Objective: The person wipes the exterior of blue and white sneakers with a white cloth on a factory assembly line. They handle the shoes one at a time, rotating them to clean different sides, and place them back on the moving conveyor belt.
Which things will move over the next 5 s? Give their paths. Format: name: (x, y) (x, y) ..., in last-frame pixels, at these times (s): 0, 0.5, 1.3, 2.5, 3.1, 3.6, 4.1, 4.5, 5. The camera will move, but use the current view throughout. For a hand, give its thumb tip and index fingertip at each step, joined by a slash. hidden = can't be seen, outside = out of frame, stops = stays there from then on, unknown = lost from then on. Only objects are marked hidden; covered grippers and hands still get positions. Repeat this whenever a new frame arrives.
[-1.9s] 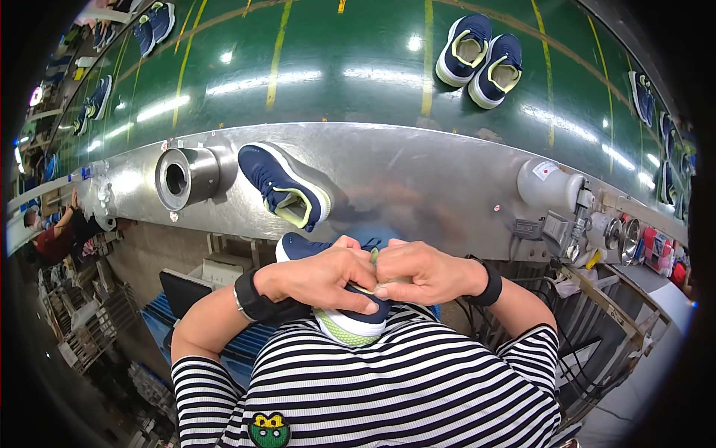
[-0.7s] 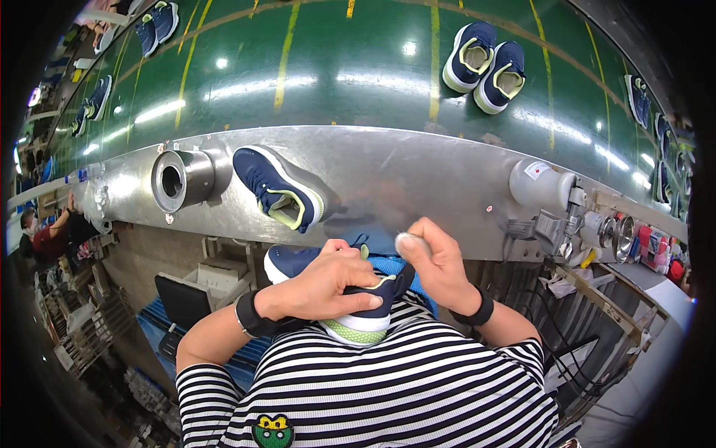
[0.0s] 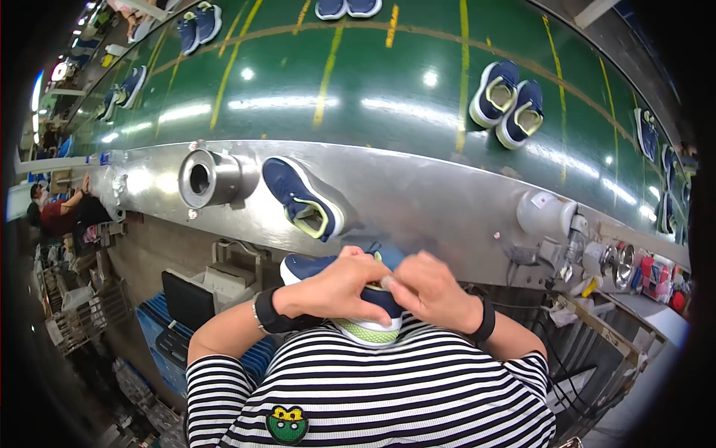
navy sneaker with white sole: (341, 296) (377, 183) (320, 198) (300, 201) (282, 273) (286, 293) stops
navy sneaker with white sole: (302, 198) (302, 198) (334, 144) (306, 159) stops
small white cleaning pad: (387, 282) (475, 229) (389, 269) (364, 253) (370, 245) (308, 240) (297, 249) (300, 245) (303, 258)
left hand: (389, 322)/(390, 293) (407, 272)/(410, 266) (312, 158)/(324, 154) (324, 207)/(332, 184) (311, 272)/(301, 264) (312, 282)/(291, 275) (307, 289)/(291, 282) (303, 284)/(284, 279) (302, 291)/(281, 283)
right hand: (392, 287)/(398, 285) (481, 218)/(475, 229) (391, 261)/(391, 273) (368, 246)/(366, 255) (370, 239)/(370, 249) (308, 241)/(319, 246) (297, 252)/(309, 257) (300, 245)/(310, 251) (300, 258)/(311, 261)

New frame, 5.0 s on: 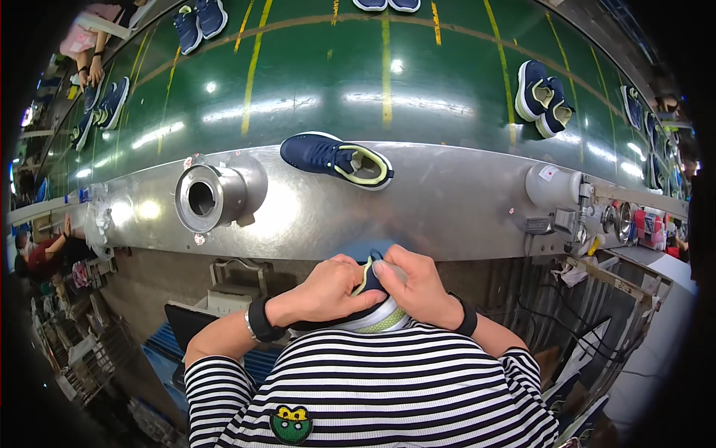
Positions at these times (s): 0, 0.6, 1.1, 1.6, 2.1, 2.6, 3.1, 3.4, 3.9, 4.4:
navy sneaker with white sole: (358, 305) (358, 303) (363, 311) (361, 312) (348, 313) (311, 219) (314, 197) (330, 168) (378, 44) (372, 51)
navy sneaker with white sole: (336, 160) (336, 160) (336, 160) (336, 160) (336, 160) (336, 160) (335, 154) (358, 129) (420, 62) (410, 55)
small white cleaning pad: (378, 267) (392, 263) (386, 264) (413, 235) (370, 259) (441, 227) (428, 252) (438, 262) (462, 246) (350, 241)
left hand: (379, 301)/(350, 298) (378, 304)/(356, 299) (385, 314)/(368, 305) (381, 310)/(367, 302) (368, 298)/(364, 292) (357, 248)/(347, 241) (350, 198)/(359, 185) (367, 161)/(369, 160) (395, 84)/(399, 81) (315, 295)/(320, 279)
right hand: (377, 268)/(386, 268) (392, 259)/(393, 269) (380, 261)/(387, 267) (406, 232)/(410, 241) (380, 249)/(389, 251) (443, 219)/(446, 232) (431, 248)/(431, 255) (435, 257)/(436, 266) (462, 240)/(462, 251) (351, 233)/(350, 236)

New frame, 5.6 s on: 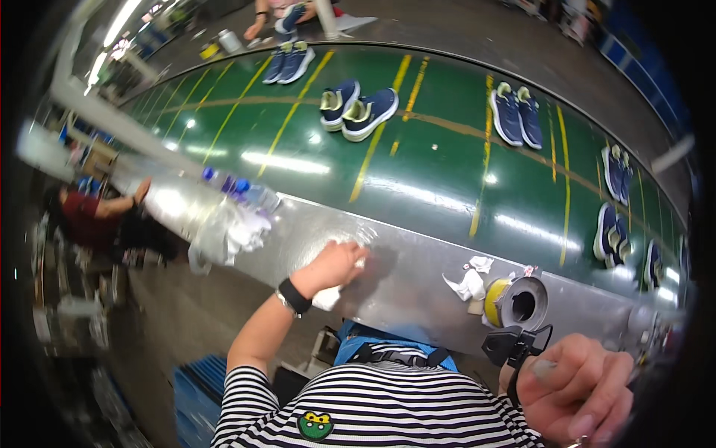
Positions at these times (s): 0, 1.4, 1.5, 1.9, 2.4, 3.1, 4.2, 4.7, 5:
small white cleaning pad: (543, 368) (434, 286) stops
navy sneaker with white sole: (339, 104) (319, 218) (318, 222) (320, 233) (321, 241) (312, 236) (320, 243) (309, 234) (307, 225)
navy sneaker with white sole: (370, 114) (365, 252) (368, 254) (374, 262) (380, 267) (385, 270) (371, 259) (379, 258) (381, 252)
left hand: (357, 270)/(367, 252) (315, 280)/(322, 258) (301, 266)/(299, 242) (307, 253)/(319, 245) (306, 262)/(319, 251) (300, 252)/(309, 226) (308, 239)/(315, 230) (300, 218)/(311, 230) (294, 207)/(309, 221)
right hand: outside (350, 279)/(375, 262) (348, 274)/(375, 258) (363, 284)/(366, 267) (369, 286)/(374, 271) (377, 285)/(387, 264) (373, 264)/(384, 252) (379, 256)/(382, 252) (382, 247)/(379, 244)

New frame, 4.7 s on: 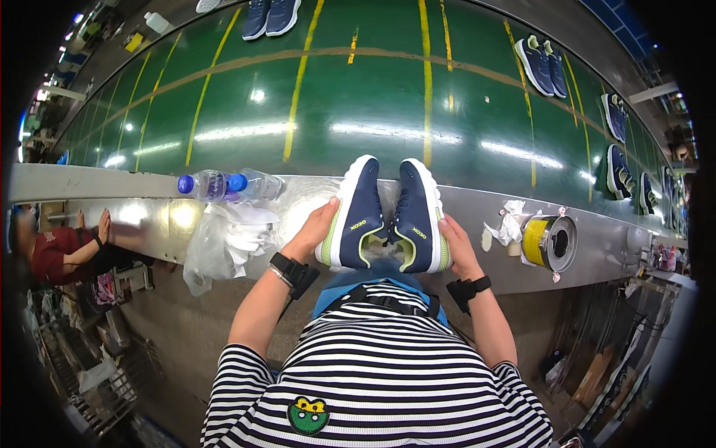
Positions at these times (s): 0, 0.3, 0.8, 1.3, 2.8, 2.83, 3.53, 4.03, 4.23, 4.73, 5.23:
small white cleaning pad: (487, 240) (487, 240) (487, 240) (487, 240) (477, 237) (481, 239) (435, 285) (433, 286) (430, 277) (474, 233) (469, 241)
navy sneaker with white sole: (354, 215) (350, 205) (358, 185) (358, 197) stops
navy sneaker with white sole: (418, 217) (420, 210) (410, 194) (407, 195) (407, 204) (408, 211) (398, 277) (398, 278) (397, 278) (423, 256) (401, 209)
left hand: (336, 198)/(345, 207) (326, 187)/(343, 197) (335, 181)/(358, 180) (342, 191)/(363, 191) (425, 190)/(417, 188) (427, 197)/(420, 196) (408, 258)/(398, 269) (408, 259)/(398, 269) (407, 260)/(397, 270) (426, 289)/(428, 274) (338, 244)/(331, 220)
right hand: (440, 222)/(434, 214) (445, 213)/(433, 208) (440, 195)/(414, 188) (436, 197)/(412, 190) (464, 240)/(463, 235) (468, 240)/(467, 235) (425, 286)/(432, 287) (419, 288)/(426, 289) (416, 276)/(423, 281) (475, 229)/(471, 228) (423, 262)/(441, 243)

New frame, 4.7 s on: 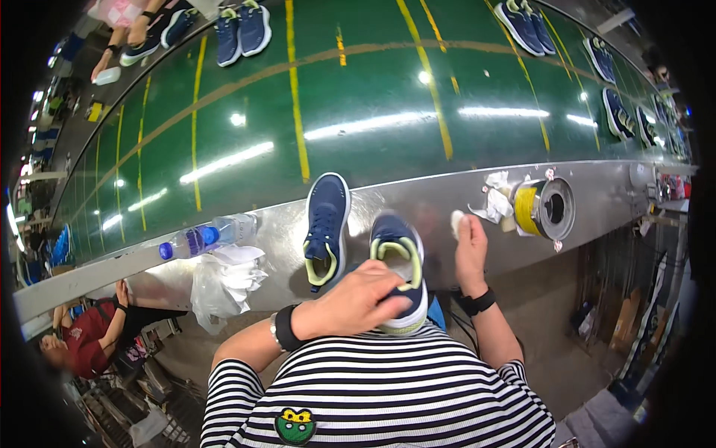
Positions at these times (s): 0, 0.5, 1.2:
navy sneaker with white sole: (327, 230) (325, 226) (393, 102)
navy sneaker with white sole: (398, 269) (379, 215) (432, 94)
left hand: (403, 307)/(404, 289) (320, 268)/(307, 248) (393, 127)/(370, 110)
right hand: (459, 219)/(455, 219) (412, 264)/(428, 239) (436, 120)/(449, 112)

